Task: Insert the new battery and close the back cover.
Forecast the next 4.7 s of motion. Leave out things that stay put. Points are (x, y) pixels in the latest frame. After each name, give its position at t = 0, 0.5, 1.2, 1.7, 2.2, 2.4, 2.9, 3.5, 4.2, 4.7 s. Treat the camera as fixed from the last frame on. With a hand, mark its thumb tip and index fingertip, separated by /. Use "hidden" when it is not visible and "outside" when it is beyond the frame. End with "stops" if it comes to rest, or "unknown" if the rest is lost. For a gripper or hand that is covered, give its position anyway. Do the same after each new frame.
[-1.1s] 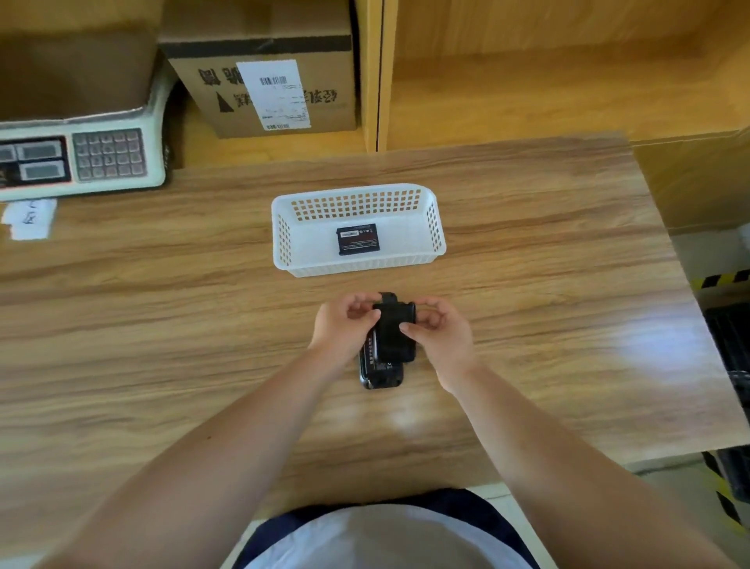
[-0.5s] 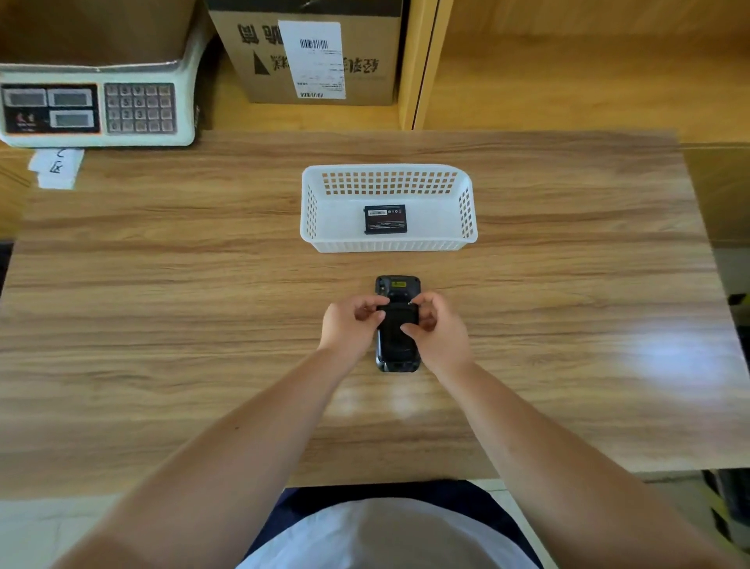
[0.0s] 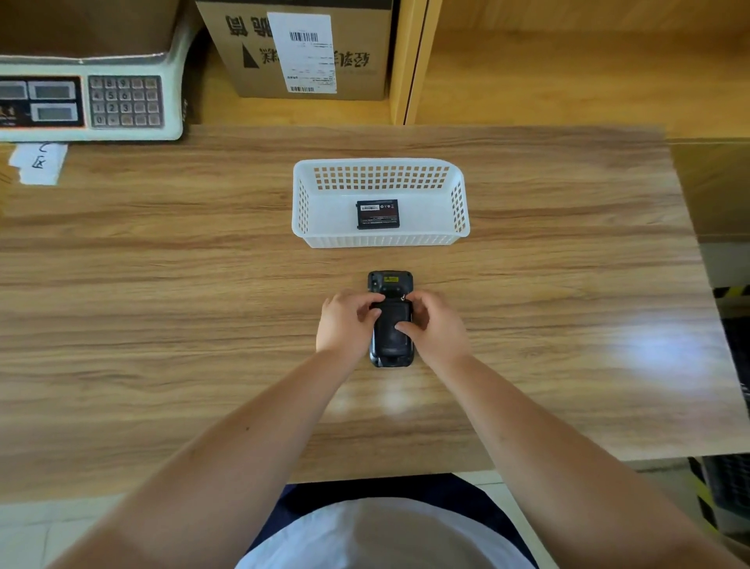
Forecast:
left hand: (376, 309)/(383, 294) (375, 339)/(380, 302) (385, 360)/(383, 315) (382, 381)/(379, 333) (374, 308)/(375, 300) (379, 301)/(378, 290) (379, 304)/(377, 293) (380, 302)/(378, 292) (376, 300)/(376, 297) (381, 318)/(372, 292)
right hand: (398, 324)/(406, 298) (401, 348)/(407, 303) (392, 359)/(402, 314) (404, 365)/(400, 338) (407, 312)/(408, 305) (402, 307)/(406, 299) (402, 307)/(405, 297) (402, 308)/(412, 307) (404, 306)/(407, 302) (401, 319)/(406, 302)

